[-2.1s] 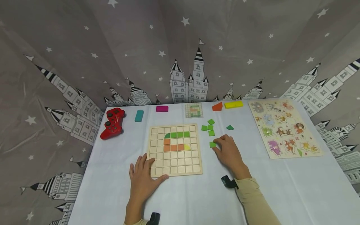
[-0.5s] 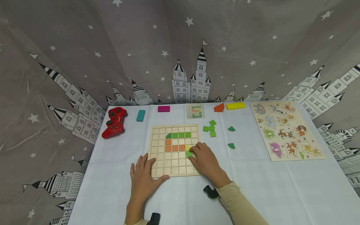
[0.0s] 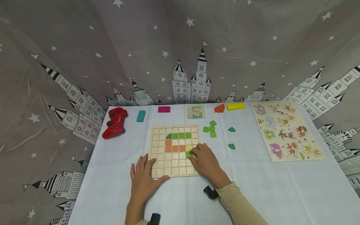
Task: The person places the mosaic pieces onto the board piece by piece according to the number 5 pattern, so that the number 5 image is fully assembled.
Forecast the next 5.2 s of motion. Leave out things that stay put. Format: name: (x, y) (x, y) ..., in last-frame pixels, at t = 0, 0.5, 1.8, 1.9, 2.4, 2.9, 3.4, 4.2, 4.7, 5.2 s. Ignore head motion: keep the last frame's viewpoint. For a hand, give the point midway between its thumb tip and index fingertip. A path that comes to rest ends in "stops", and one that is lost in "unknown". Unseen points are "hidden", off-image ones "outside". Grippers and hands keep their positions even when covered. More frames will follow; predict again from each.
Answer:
light green square tile: (213, 134) (213, 134) (203, 153) (198, 157) (191, 162) stops
light green square tile: (212, 129) (212, 129) (212, 129) (212, 129) (212, 129) (212, 129) (212, 129) (212, 136) (196, 164) (190, 170)
right hand: (183, 155) (189, 155) (197, 154) (192, 157) (184, 163) (183, 164) (192, 155) (206, 137) (191, 163) (185, 170)

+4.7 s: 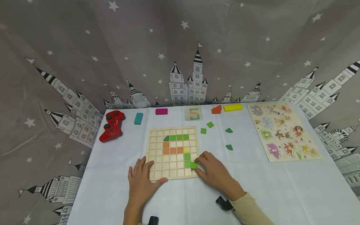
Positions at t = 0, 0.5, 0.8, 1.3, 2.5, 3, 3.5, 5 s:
light green square tile: (193, 165) (188, 171) (188, 172) (188, 171) (188, 171) (188, 171) (188, 171) (205, 159)
right hand: (189, 165) (183, 171) (182, 173) (187, 169) (205, 125) (202, 135) (183, 174) (198, 159)

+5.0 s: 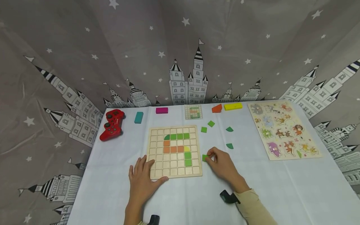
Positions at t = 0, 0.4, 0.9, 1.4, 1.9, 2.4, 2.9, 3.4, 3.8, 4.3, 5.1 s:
light green square tile: (205, 158) (213, 154) (213, 154) (213, 154) (213, 154) (213, 154) (213, 154) (213, 154) (213, 154) (214, 155) (188, 167)
dark green quarter-circle tile: (229, 146) (230, 146) (228, 146) (231, 145) (233, 148) (230, 150) (202, 162) (189, 170) stops
right hand: (199, 158) (220, 147) (223, 144) (225, 142) (223, 148) (223, 150) (197, 162) (183, 169) (183, 170) (201, 156) (181, 167)

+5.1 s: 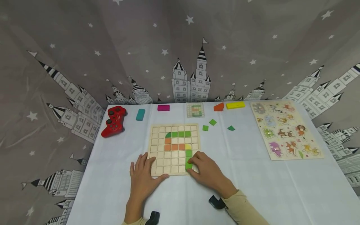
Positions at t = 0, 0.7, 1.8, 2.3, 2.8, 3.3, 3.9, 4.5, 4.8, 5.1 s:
light green square tile: (189, 166) (182, 169) stops
light green square tile: (213, 122) (213, 122) (213, 122) (213, 123) (213, 122) (203, 135) (174, 170) stops
right hand: (182, 166) (175, 169) (199, 136) (207, 123) (207, 123) (197, 136) (169, 170) stops

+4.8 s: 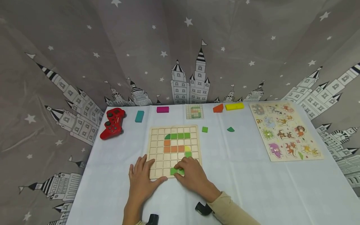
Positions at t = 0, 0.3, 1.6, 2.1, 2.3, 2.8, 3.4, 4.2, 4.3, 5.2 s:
light green square tile: (205, 129) (205, 129) (205, 129) (205, 129) (205, 129) (205, 129) (205, 129) (205, 130) (205, 130) (175, 155)
dark green quarter-circle tile: (231, 129) (231, 129) (229, 134) (198, 152) (177, 167) (167, 170) stops
right hand: (168, 171) (169, 171) (224, 135) (193, 154) (173, 166) (162, 170) (162, 170) (193, 133) (198, 130) (170, 155)

